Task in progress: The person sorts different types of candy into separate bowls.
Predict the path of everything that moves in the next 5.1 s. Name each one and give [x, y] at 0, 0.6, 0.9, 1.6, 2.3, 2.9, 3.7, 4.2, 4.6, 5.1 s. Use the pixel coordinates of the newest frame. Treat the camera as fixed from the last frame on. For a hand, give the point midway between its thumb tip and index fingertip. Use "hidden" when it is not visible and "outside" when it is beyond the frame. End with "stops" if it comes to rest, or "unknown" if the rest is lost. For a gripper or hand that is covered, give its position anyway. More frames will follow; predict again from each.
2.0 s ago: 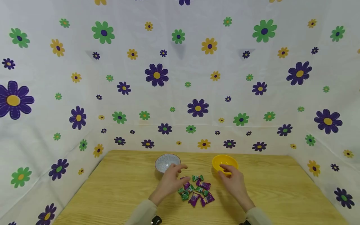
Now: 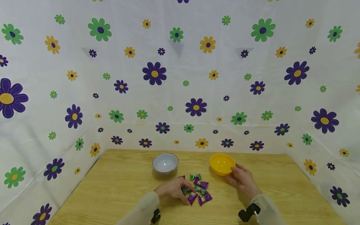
purple wrapped candy: [192, 198] [192, 197] [192, 194] [196, 184] [207, 167] [216, 168] [221, 170] stops
left hand: [186, 192] [185, 191] [186, 189] [190, 179] [201, 164] [207, 161] [199, 162] [194, 166] [190, 166] [183, 171]

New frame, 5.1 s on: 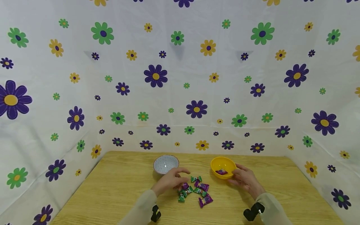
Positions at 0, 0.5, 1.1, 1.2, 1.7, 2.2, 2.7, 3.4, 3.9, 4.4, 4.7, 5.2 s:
purple wrapped candy: [185, 186] [185, 186] [183, 185] [183, 184] [183, 184] [184, 183] [187, 179] [197, 171] [205, 165] [213, 164] [215, 163] [219, 164]
left hand: [183, 172] [178, 176] [177, 179] [177, 179] [177, 179] [178, 179] [181, 175] [190, 168] [197, 162] [205, 162] [207, 162] [210, 162]

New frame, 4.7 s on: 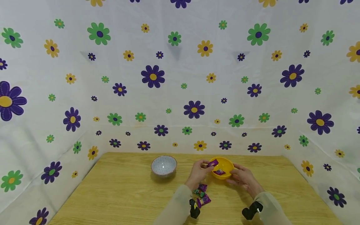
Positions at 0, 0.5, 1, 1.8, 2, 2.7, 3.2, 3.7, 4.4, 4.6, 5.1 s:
purple wrapped candy: [213, 163] [217, 164] [220, 169] stops
purple wrapped candy: [202, 187] [202, 187] [202, 187] [202, 187] [202, 187] [202, 187] [201, 187] [201, 186] [200, 186] [200, 185] [200, 179]
left hand: [205, 162] [208, 162] [205, 163] [192, 172] [191, 175] [192, 181] [192, 182] [191, 181] [191, 181] [190, 181] [190, 177]

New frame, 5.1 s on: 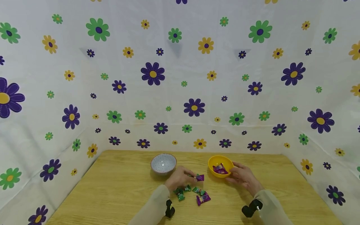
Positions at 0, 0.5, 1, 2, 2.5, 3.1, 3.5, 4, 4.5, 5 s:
purple wrapped candy: [200, 178] [204, 169] [214, 165] [216, 169] stops
left hand: [190, 175] [195, 167] [204, 163] [203, 161] [196, 170] [194, 187] [195, 190] [195, 190] stops

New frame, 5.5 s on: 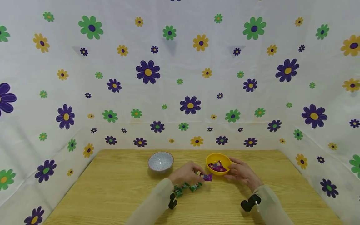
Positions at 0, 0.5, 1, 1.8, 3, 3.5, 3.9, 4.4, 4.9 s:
purple wrapped candy: [206, 178] [213, 164] [216, 165] [216, 165] hidden hidden hidden hidden hidden
left hand: [198, 174] [204, 162] [208, 160] [201, 158] [175, 157] [167, 155] [156, 151] [146, 154] [144, 155]

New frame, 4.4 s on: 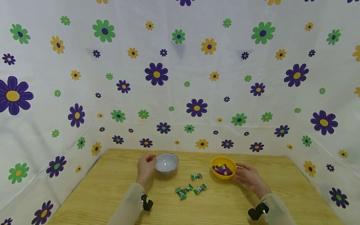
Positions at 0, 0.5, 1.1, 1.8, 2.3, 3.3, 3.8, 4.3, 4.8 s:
green wrapped candy: [200, 189] [200, 189] [200, 189] [200, 189] [200, 189] [201, 189] [198, 182] [194, 176] [190, 171]
right hand: [227, 163] [224, 159] [212, 168] [198, 181] [193, 184] [194, 185] [191, 179] [188, 173] [183, 168]

